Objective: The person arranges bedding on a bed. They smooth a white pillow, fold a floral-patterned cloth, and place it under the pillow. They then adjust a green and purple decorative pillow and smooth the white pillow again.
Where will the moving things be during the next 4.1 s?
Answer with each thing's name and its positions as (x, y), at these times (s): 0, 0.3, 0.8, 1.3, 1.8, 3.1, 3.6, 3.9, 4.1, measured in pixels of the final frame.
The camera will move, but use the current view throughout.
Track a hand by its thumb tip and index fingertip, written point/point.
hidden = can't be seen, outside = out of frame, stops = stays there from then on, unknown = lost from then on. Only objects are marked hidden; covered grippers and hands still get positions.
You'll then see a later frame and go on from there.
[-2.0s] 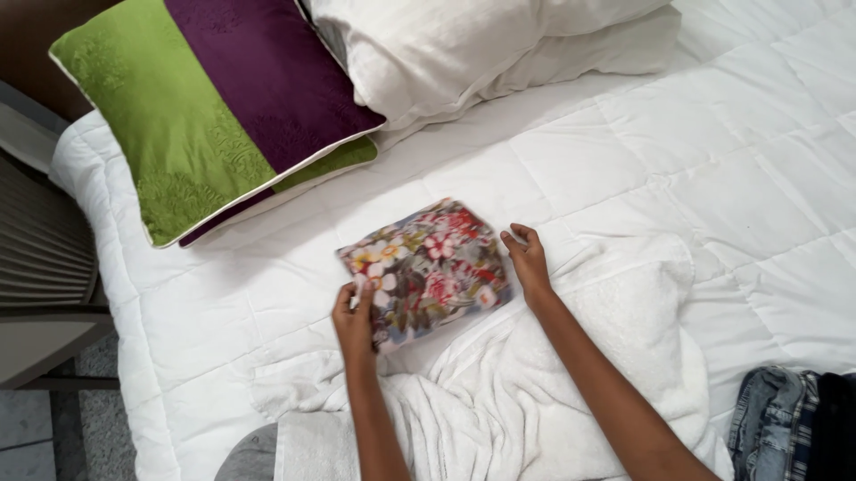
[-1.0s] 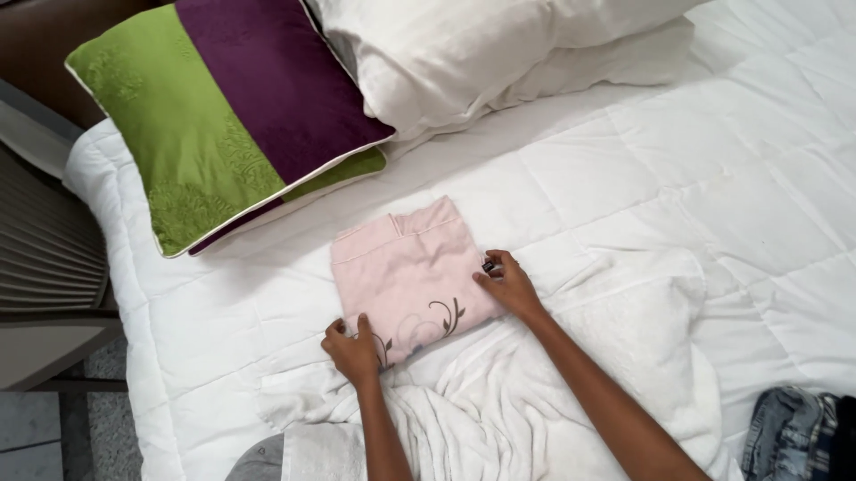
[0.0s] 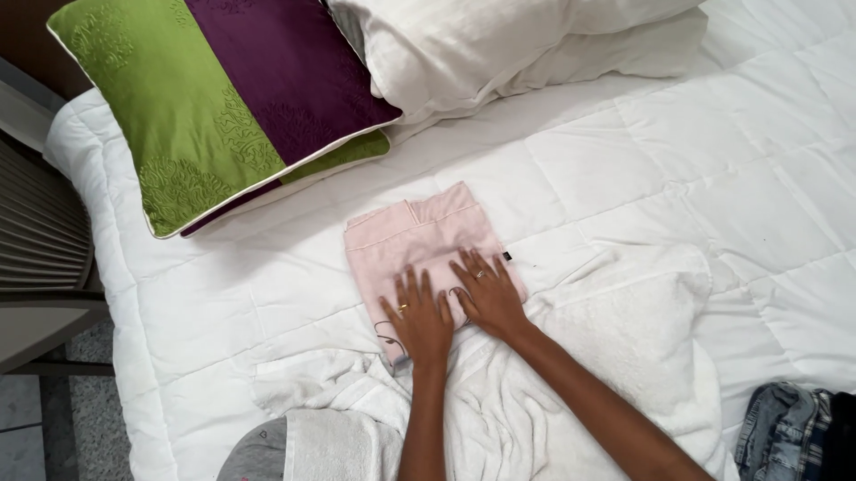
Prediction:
pink floral cloth: (432, 265) (432, 265) (432, 265) (428, 268) (437, 275) (451, 287) (449, 266) stops
left hand: (441, 293)/(425, 271) (438, 295)/(424, 265) (405, 295)/(392, 263) (373, 286)/(368, 292) (377, 285)/(382, 306) (408, 298)/(390, 281) (405, 290)/(389, 282) (408, 290)/(385, 275) (447, 309)/(429, 272)
right hand: (456, 293)/(451, 264) (452, 301)/(437, 274) (447, 264)/(441, 237) (479, 247)/(487, 243) (481, 250)/(486, 254) (524, 233)/(518, 244) (496, 251)/(503, 223) (515, 245)/(521, 223) (491, 279)/(480, 279)

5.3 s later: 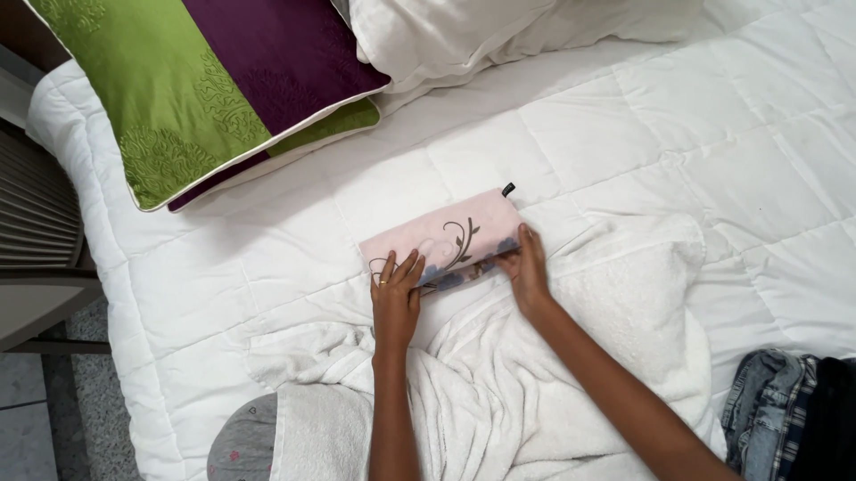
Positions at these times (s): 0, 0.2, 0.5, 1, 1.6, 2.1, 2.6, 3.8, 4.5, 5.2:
pink floral cloth: (443, 240) (445, 243) (444, 249) (444, 250) (444, 250) (444, 250) (444, 250) (444, 250) (444, 250) (444, 258)
left hand: (417, 284)/(423, 259) (437, 286)/(427, 269) (430, 279)/(423, 281) (443, 281)/(440, 248) (454, 286)/(434, 249) (453, 295)/(441, 259) (452, 292)/(442, 258) (445, 286)/(429, 249) (436, 258)/(425, 229) (392, 269)/(379, 271)
right hand: (518, 228)/(511, 228) (517, 238)/(523, 219) (516, 254)/(512, 228) (476, 260)/(467, 232) (451, 292)/(449, 247) (456, 293)/(448, 256) (458, 293)/(451, 255) (474, 274)/(476, 231) (451, 255)/(452, 220) (505, 218)/(506, 228)

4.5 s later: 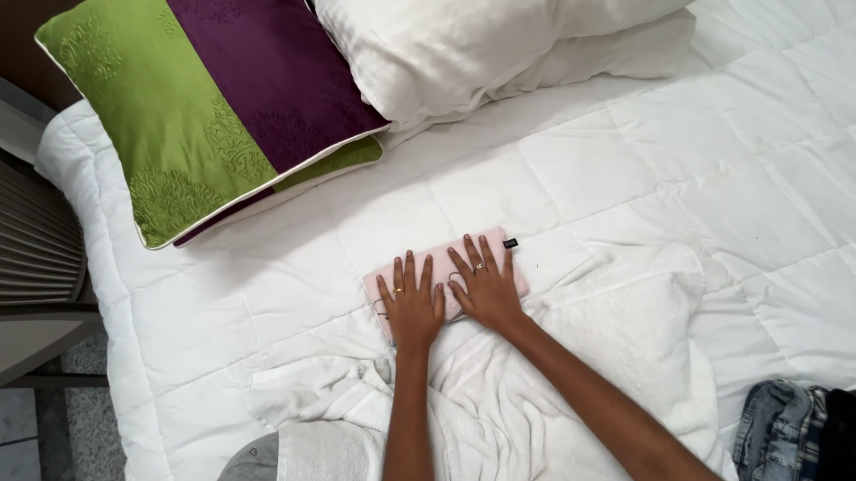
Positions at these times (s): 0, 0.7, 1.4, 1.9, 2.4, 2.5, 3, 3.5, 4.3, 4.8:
left hand: (437, 286)/(426, 258) (395, 298)/(381, 300) (397, 302)/(392, 295) (393, 294)/(390, 290) (389, 292)/(389, 289) (380, 292)/(381, 289) (449, 297)/(443, 267) (436, 292)/(420, 268) (441, 294)/(421, 271) (430, 293)/(415, 274)
right hand: (452, 283)/(452, 248) (504, 245)/(506, 254) (509, 241)/(496, 240) (500, 248)/(495, 250) (499, 246)/(495, 246) (507, 244)/(503, 242) (456, 295)/(450, 271) (459, 288)/(458, 257) stops

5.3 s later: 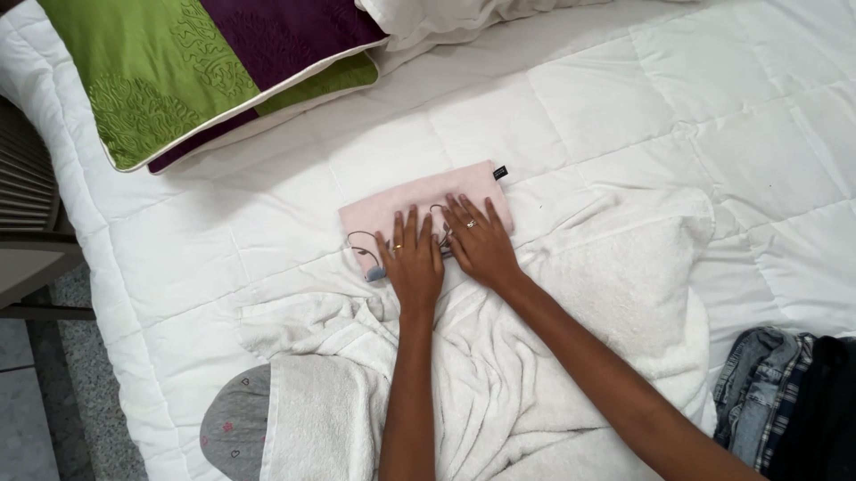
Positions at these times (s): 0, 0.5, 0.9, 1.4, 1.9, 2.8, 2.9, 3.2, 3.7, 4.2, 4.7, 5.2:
pink floral cloth: (425, 216) (425, 216) (425, 216) (425, 216) (425, 216) (424, 213) (424, 216) (433, 216) (461, 206) (478, 202) (550, 114) (618, 30)
left hand: (433, 237)/(427, 215) (434, 242)/(430, 214) (409, 246)/(410, 212) (407, 239)/(386, 209) (399, 247)/(393, 207) (377, 234)/(339, 228) (369, 236)/(333, 237) (380, 235)/(379, 240) (427, 242)/(421, 237) (433, 234)/(438, 250) (407, 224)/(440, 240) (401, 218)/(441, 251)
right hand: (451, 237)/(444, 208) (442, 250)/(432, 221) (438, 254)/(437, 215) (446, 232)/(463, 189) (438, 258)/(447, 213) (483, 210)/(507, 182) (493, 201)/(509, 184) (522, 184)/(498, 188) (536, 182)/(514, 182) (498, 204)/(497, 199) (575, 123)/(567, 114) (657, 29)/(635, 28)

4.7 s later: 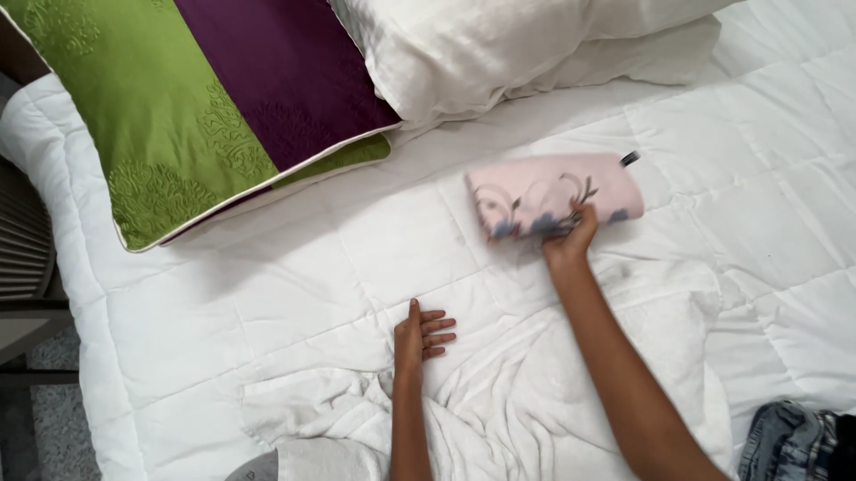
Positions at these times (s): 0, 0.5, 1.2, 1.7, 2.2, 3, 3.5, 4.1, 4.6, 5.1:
pink floral cloth: (554, 196) (616, 120) (595, 119) (601, 112) stops
white pillow: (495, 37) (495, 37) (495, 37) (495, 37) (505, 24) (513, 5) (511, 7) (512, 36) stops
right hand: (577, 203)/(568, 193) (652, 121)/(630, 115) (610, 142)/(609, 139) (577, 164)/(579, 161) (471, 13)/(469, 27) (463, 19)/(464, 31) (474, 35)/(475, 48) (483, 90)/(499, 85) (471, 147)/(466, 140) (490, 87)/(485, 91)

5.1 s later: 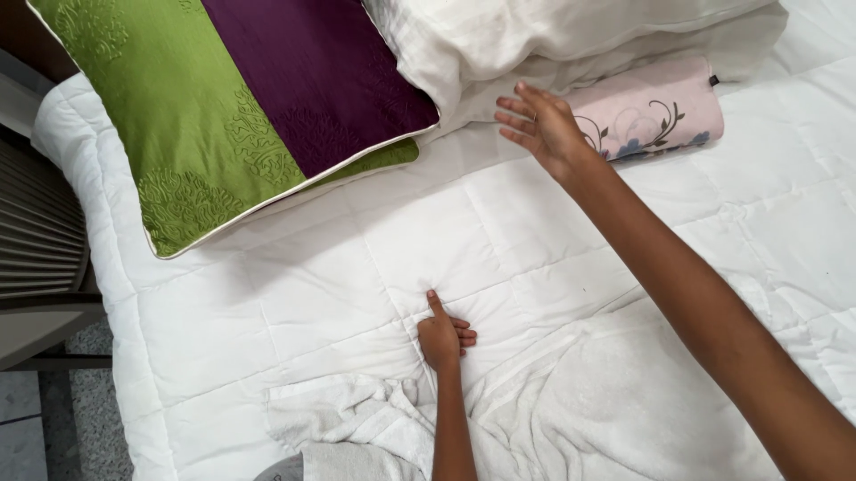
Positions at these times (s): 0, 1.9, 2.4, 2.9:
white pillow: (542, 27) (528, 34) (519, 31) (479, 17)
left hand: (427, 292)/(467, 328) (401, 117)/(403, 126) (361, 29)/(359, 55) (358, 21)/(359, 12)

